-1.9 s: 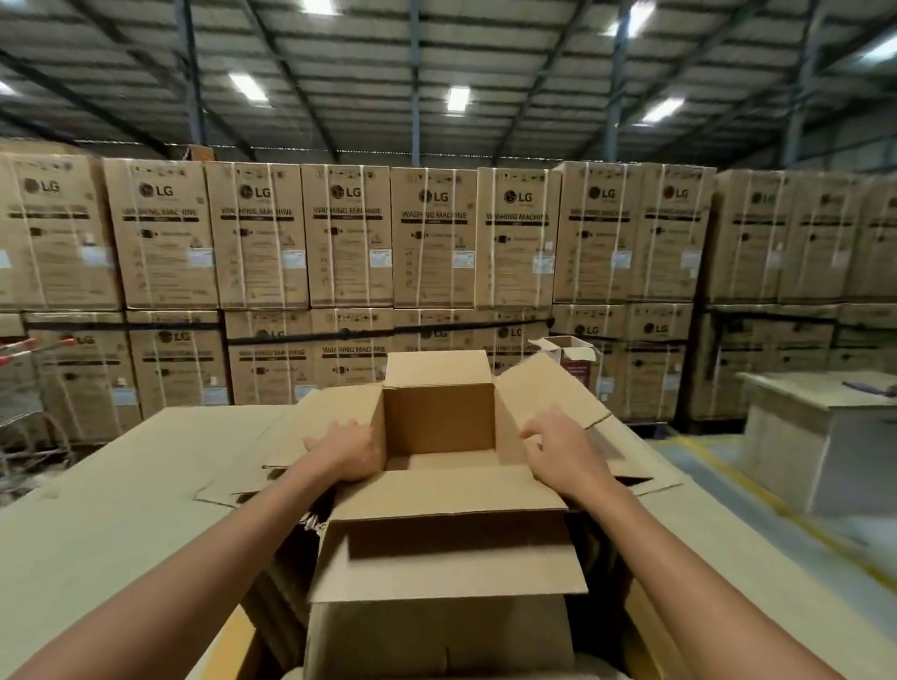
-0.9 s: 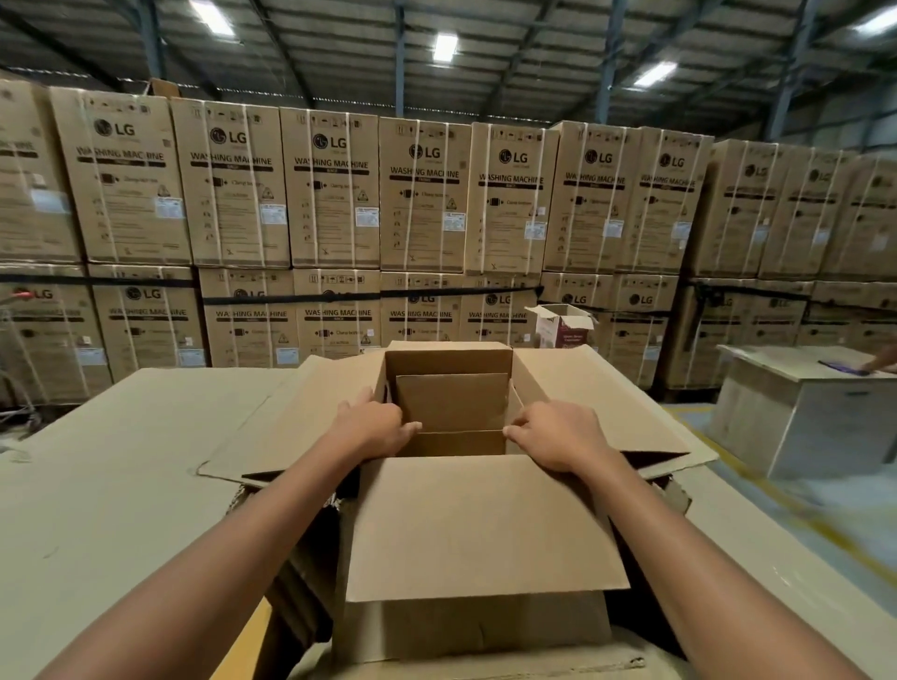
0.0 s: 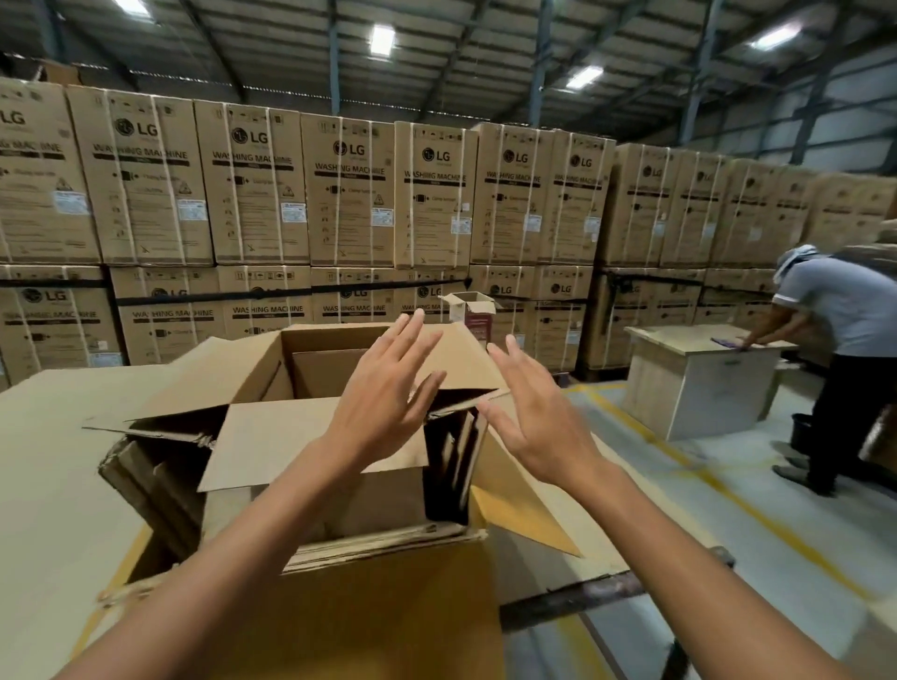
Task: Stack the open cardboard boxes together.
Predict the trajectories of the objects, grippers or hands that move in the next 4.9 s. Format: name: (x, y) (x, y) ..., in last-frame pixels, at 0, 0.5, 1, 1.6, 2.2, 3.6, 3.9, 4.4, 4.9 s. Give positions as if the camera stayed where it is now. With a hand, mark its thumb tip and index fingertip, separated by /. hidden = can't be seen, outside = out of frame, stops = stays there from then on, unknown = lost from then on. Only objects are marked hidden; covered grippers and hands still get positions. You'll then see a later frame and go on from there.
left hand: (445, 370)/(440, 330) (857, 486)/(820, 418) outside/(864, 500) (841, 508)/(817, 485) (801, 446)/(778, 433) (582, 340)/(569, 336) (551, 319)/(541, 311) (487, 283)/(479, 278) (458, 309)/(455, 312)
right hand: (480, 397)/(492, 340) outside outside outside (854, 453)/(841, 444) (595, 338)/(585, 335) (560, 317)/(551, 311) (500, 290)/(491, 283) (473, 293)/(470, 302)

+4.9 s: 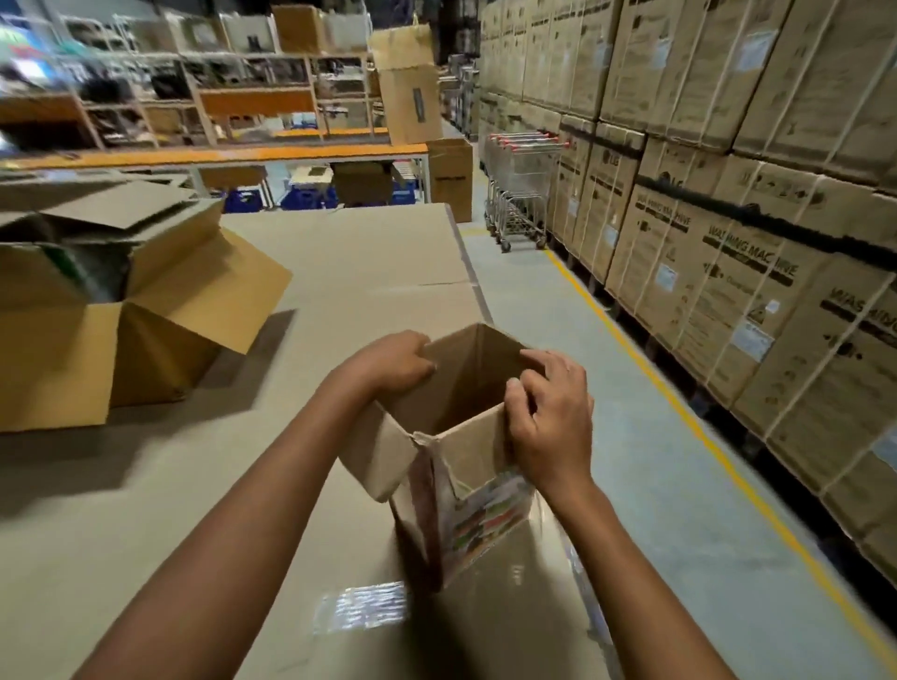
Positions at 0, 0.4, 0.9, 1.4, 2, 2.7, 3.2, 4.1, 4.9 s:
small open carton with maroon printed sides: (455, 451) (352, 511) outside outside outside outside outside outside outside
left hand: (428, 364)/(422, 366) (291, 461)/(316, 466) outside unknown
right hand: (513, 379)/(508, 400) (418, 420)/(389, 373) outside unknown

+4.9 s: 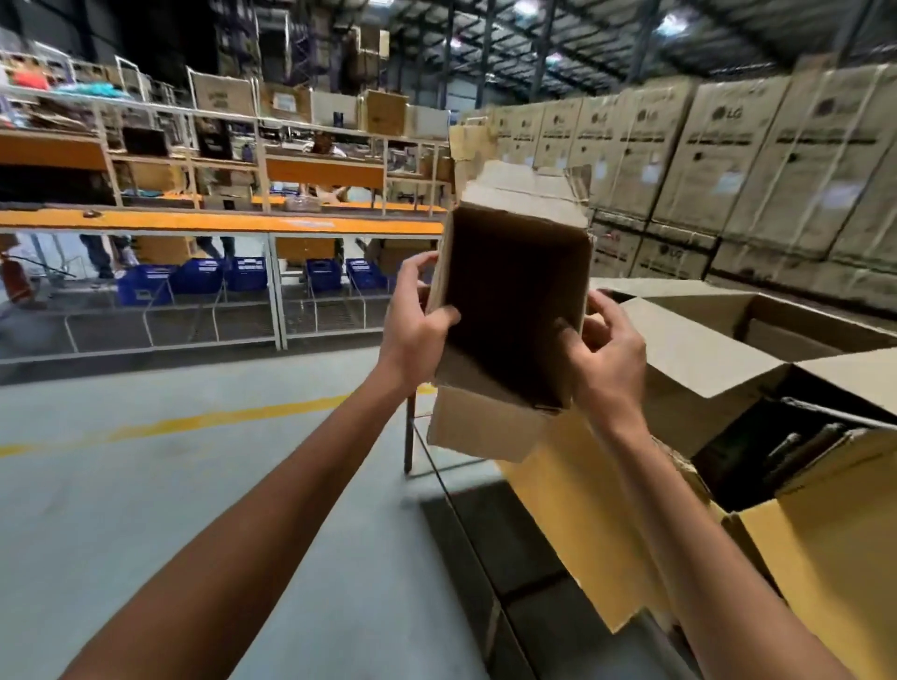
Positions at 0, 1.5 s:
small open carton with maroon printed sides: (507, 308) (742, 330)
left hand: (458, 311)/(443, 261) (741, 293)/(748, 270)
right hand: (555, 316)/(581, 285) (786, 323)/(821, 329)

